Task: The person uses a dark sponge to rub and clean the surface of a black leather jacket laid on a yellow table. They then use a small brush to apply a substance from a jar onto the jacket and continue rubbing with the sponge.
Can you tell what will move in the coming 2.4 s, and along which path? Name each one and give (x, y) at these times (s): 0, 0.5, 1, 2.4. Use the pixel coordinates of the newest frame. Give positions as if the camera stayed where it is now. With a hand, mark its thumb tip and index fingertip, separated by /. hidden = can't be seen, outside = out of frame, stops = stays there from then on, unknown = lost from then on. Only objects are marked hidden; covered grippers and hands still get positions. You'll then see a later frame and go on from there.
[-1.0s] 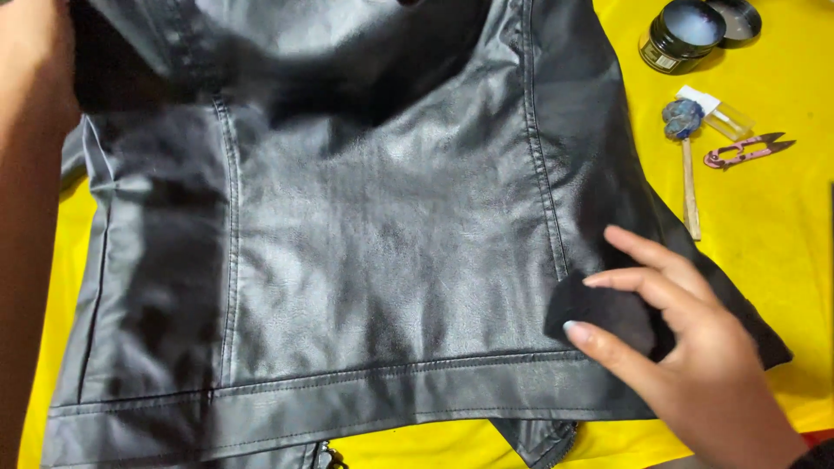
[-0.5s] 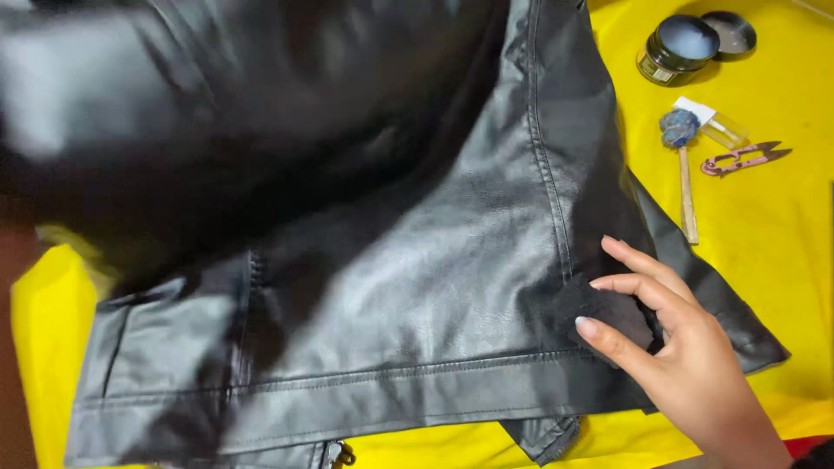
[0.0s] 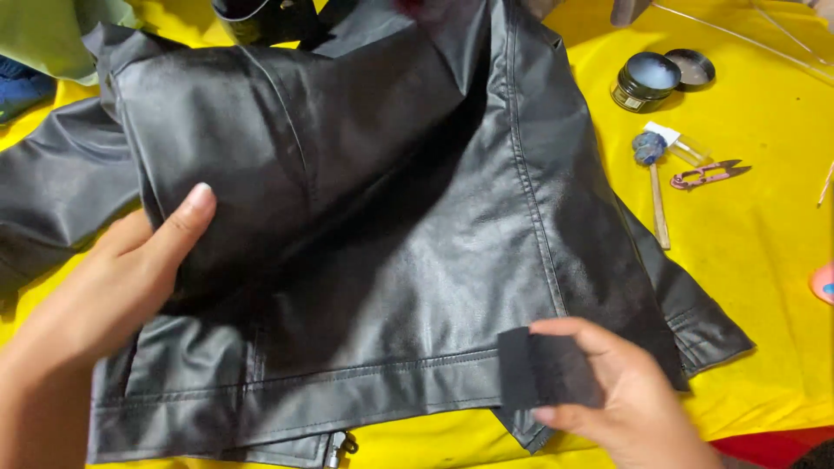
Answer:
dark sponge: (546, 370) (420, 417) (423, 419) (297, 182)
left hand: (203, 199)/(222, 244) (342, 299)/(386, 288) (304, 211)/(342, 206) (260, 235)/(317, 206)
right hand: (534, 411)/(529, 333) (414, 442)/(399, 381) (422, 446)/(402, 398) (293, 194)/(287, 167)

